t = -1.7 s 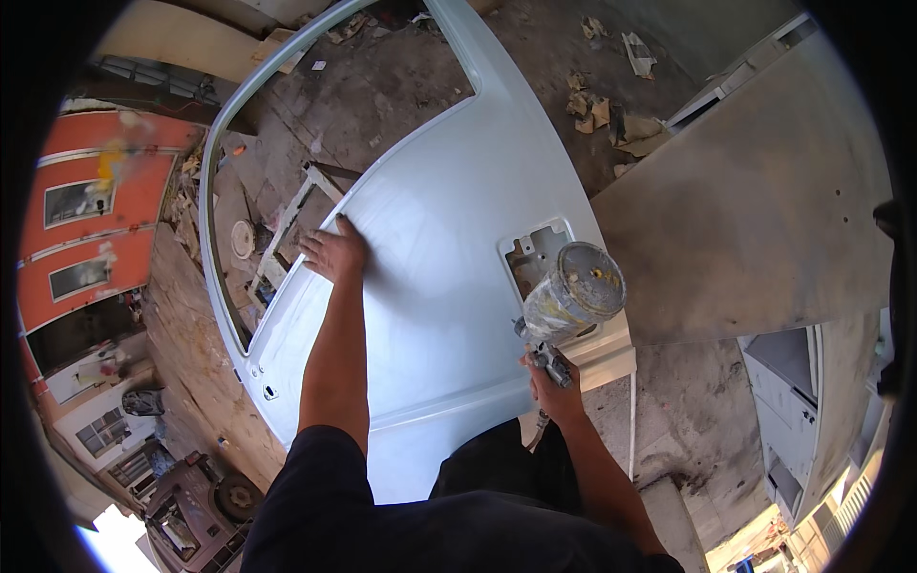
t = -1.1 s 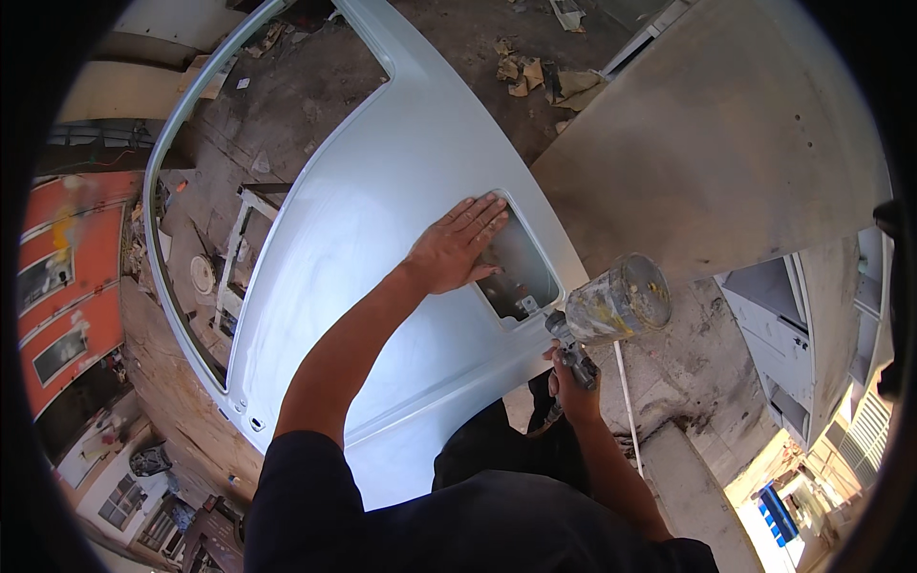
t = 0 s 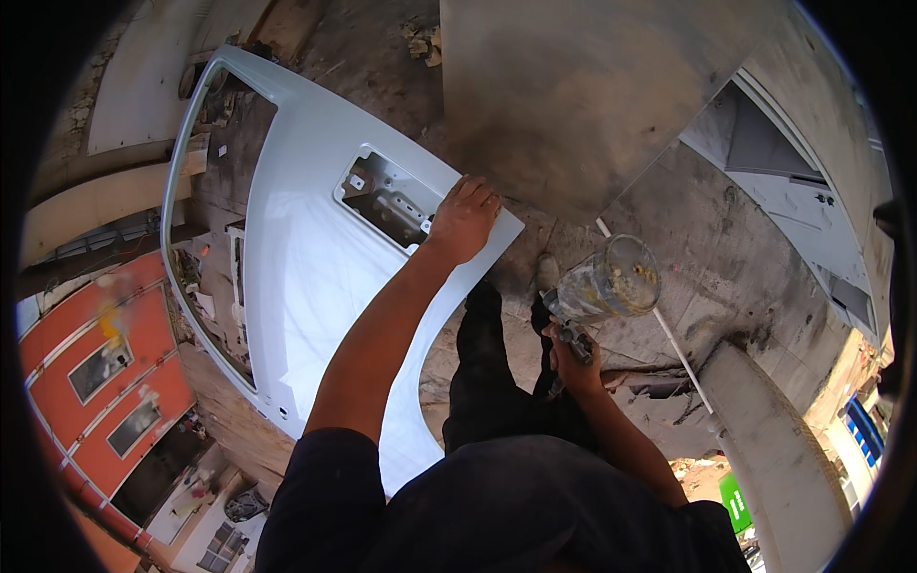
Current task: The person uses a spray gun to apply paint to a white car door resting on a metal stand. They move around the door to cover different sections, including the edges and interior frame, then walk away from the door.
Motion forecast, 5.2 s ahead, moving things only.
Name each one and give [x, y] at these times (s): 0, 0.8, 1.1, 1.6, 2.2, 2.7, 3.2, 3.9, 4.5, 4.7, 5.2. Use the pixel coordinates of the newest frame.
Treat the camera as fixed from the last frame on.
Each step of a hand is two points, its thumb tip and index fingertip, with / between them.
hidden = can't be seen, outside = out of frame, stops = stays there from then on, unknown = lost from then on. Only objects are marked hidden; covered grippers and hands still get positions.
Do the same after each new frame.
left hand: [495, 213]/[495, 195] [486, 199]/[479, 198] [485, 197]/[480, 197] [480, 197]/[474, 195] [483, 201]/[483, 201] [479, 203]/[475, 199] [468, 201]/[473, 205] [471, 204]/[471, 204] [469, 201]/[474, 205] [471, 200]/[474, 202] [456, 170]/[452, 168]

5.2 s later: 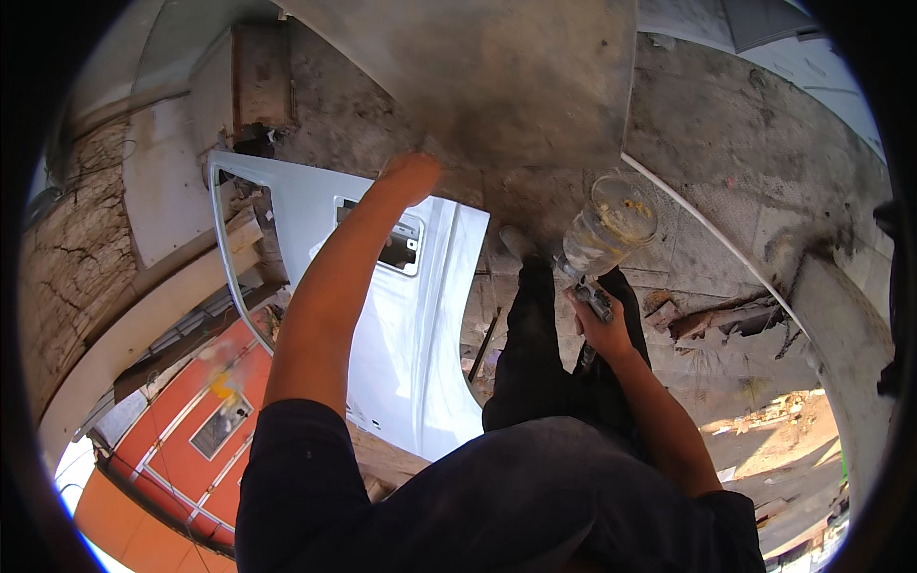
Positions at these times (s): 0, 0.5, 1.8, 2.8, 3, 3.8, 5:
spray gun with paint-stained cup: [602, 239] [577, 243] [586, 337] [591, 348] [593, 346] [593, 346] [572, 425]
left hand: [430, 177]/[428, 175] [482, 285]/[472, 256] [492, 382]/[474, 364] [494, 433]/[468, 409] [450, 385]/[437, 350] [488, 433]/[472, 418] [516, 450]/[496, 456]
right hand: [571, 295]/[568, 293] [560, 304]/[555, 302] [583, 388]/[582, 385] [591, 382]/[588, 374] [593, 380]/[592, 373] [595, 386]/[591, 376] [582, 447]/[580, 437]

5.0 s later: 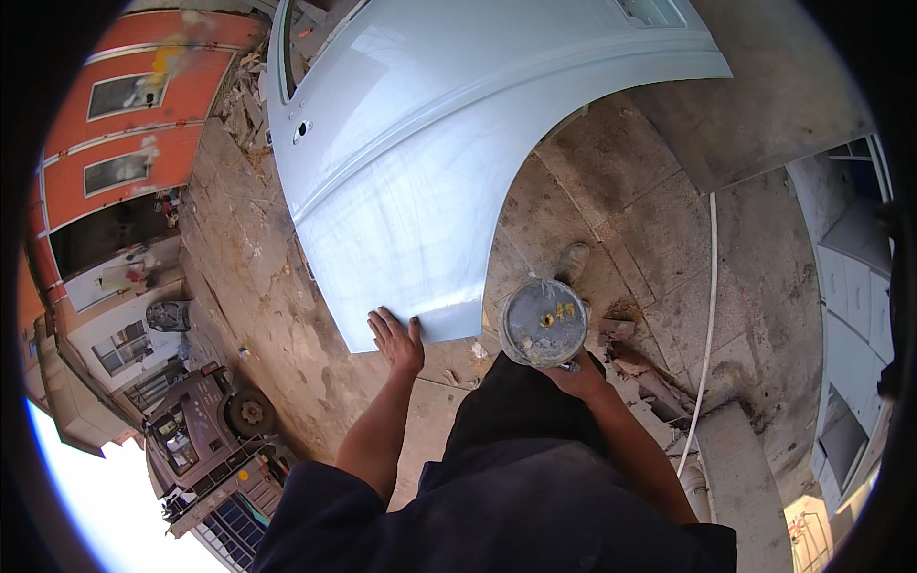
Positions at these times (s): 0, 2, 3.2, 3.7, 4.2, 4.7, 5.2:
spray gun with paint-stained cup: [545, 327] [462, 339] [439, 377] [411, 365] [369, 355] [345, 369] [382, 312]
left hand: [416, 319]/[379, 311] [400, 318]/[407, 306] [339, 284]/[346, 275] [344, 265]/[330, 243] [346, 263]/[329, 246] [347, 269]/[336, 245] [331, 288]/[335, 279]
right hand: [535, 364]/[538, 350] [451, 374]/[461, 356] [405, 373]/[407, 369] [379, 359]/[382, 354] [349, 337]/[349, 335] [334, 344]/[336, 342] [361, 300]/[373, 299]

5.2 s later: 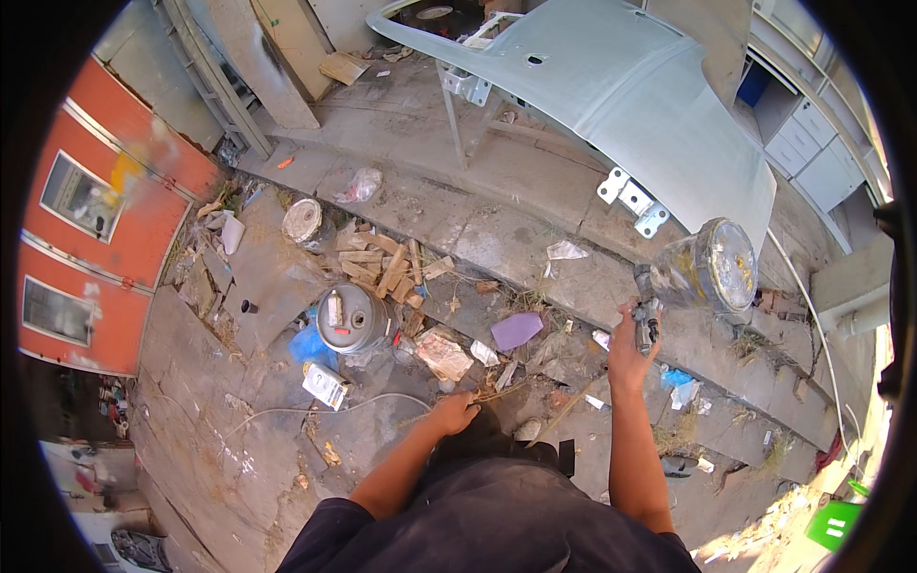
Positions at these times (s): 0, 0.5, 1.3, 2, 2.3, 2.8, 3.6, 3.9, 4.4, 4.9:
spray gun with paint-stained cup: [685, 279] [570, 169] [473, 32] [452, 4] [437, 2] outside [512, 36] [487, 32] [418, 7] outside
left hand: [478, 407]/[473, 397] [386, 399]/[384, 394] [339, 214]/[340, 199] [414, 48]/[415, 32] [388, 28]/[384, 21] [410, 62]/[433, 54] [432, 94]/[475, 79] [419, 77]/[456, 69] [393, 29]/[399, 19] [403, 24]/[408, 15]
right hand: [622, 319]/[639, 304] [542, 209]/[548, 196] [448, 83]/[451, 92] [422, 34]/[423, 41] [401, 26]/[403, 31] [408, 19]/[404, 25] [449, 51]/[442, 59] [430, 48]/[421, 55] [384, 20]/[379, 25] [381, 0]/[376, 5]

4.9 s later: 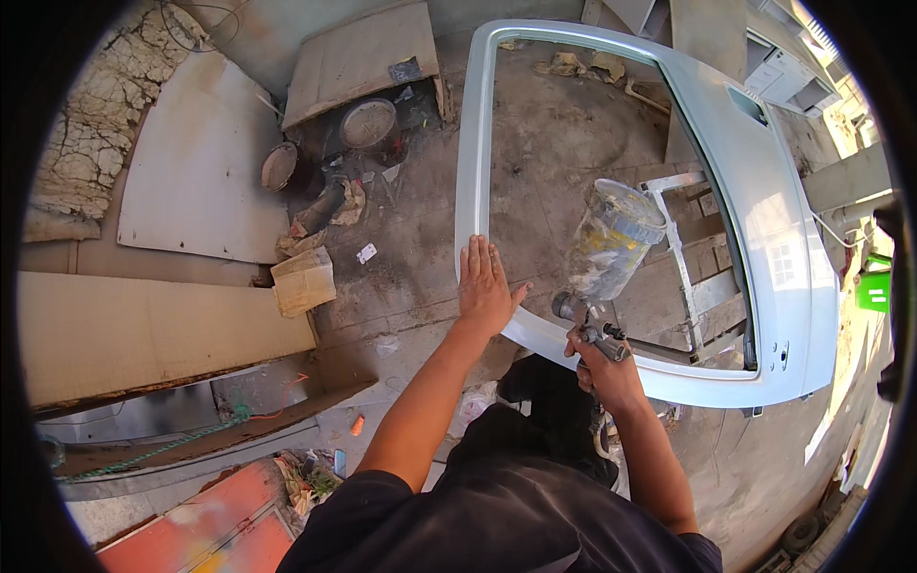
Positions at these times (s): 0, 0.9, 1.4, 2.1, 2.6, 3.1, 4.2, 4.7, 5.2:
spray gun with paint-stained cup: [605, 262] [549, 130] [529, 140] [539, 172] [527, 249] [655, 282] [719, 88] [644, 64] [708, 129]
left hand: [525, 285]/[491, 244] [511, 121]/[494, 90] [514, 85]/[505, 61] [507, 64]/[496, 41] [473, 155]/[497, 128] [557, 62]/[567, 42] [633, 84]/[654, 78] [485, 61]/[512, 48] [632, 95]/[653, 78]
right hand: [573, 338]/[574, 355] [513, 166]/[509, 179] [494, 160]/[497, 163] [486, 188]/[491, 187] [458, 253]/[460, 260] [579, 250]/[568, 255] [692, 89]/[689, 99] [606, 56]/[600, 60] [662, 110]/[652, 114]

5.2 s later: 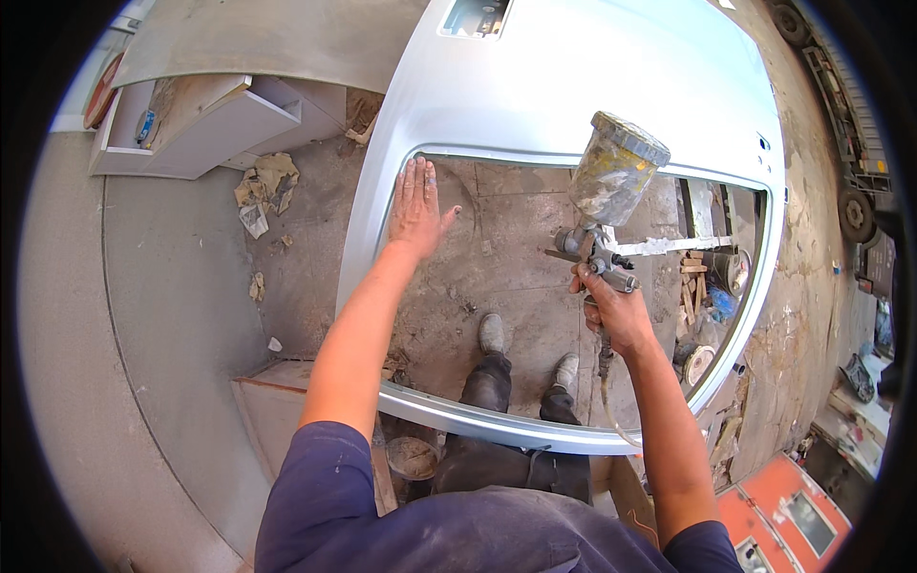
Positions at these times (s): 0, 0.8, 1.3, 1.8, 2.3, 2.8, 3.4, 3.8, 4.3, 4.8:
spray gun with paint-stained cup: [609, 198] [723, 280] [759, 337] [735, 430] [660, 449] [654, 453] [634, 467] [633, 475] [659, 486] [663, 481]
left hand: [454, 210]/[426, 167] [549, 162]/[490, 146] [696, 234]/[697, 206] [519, 439]/[520, 408] [583, 462]/[605, 436] [461, 436]/[472, 407] [579, 529]/[572, 523] [610, 557]/[613, 558] [626, 561]/[633, 559] [623, 557]/[634, 552]
right hand: [580, 272]/[577, 282] [685, 328]/[676, 330] [721, 367]/[711, 364] [699, 451]/[690, 456] [635, 487]/[629, 497] [622, 493]/[618, 499] [593, 511]/[592, 503] [598, 521]/[606, 503] [620, 529]/[631, 512] [627, 517]/[635, 503]

